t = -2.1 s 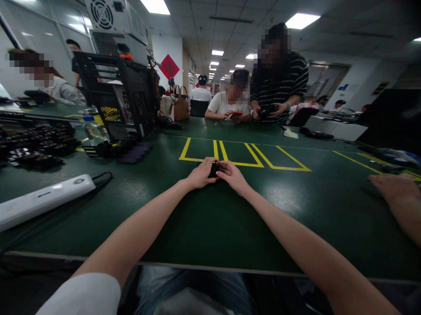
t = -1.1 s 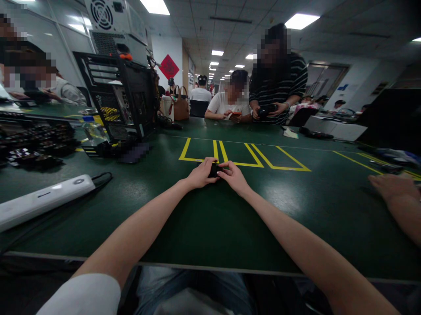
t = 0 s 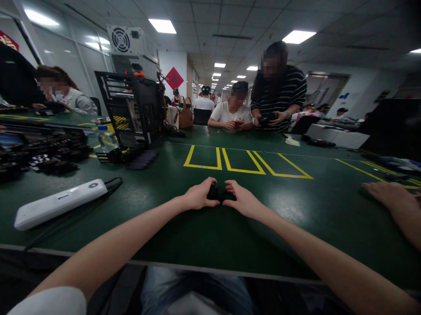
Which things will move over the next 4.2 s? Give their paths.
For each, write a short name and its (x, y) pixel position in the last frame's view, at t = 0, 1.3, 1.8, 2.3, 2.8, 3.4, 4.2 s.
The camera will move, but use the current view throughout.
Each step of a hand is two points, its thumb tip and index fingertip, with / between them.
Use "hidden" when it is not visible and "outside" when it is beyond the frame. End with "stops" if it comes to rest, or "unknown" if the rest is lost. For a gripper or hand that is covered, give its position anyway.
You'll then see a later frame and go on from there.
stack of small black parts: (219, 193) (97, 213) (127, 210) (218, 176) stops
left hand: (219, 204)/(218, 182) (103, 222)/(114, 201) (133, 215)/(139, 201) (220, 184)/(220, 168) (221, 187)/(223, 165) (220, 188)/(224, 168) (221, 188)/(224, 168)
right hand: (225, 204)/(225, 184) (235, 252)/(230, 232) (237, 258)/(227, 239) (221, 172)/(219, 172) (223, 176)/(222, 172) (223, 181)/(222, 173) (223, 181)/(223, 172)

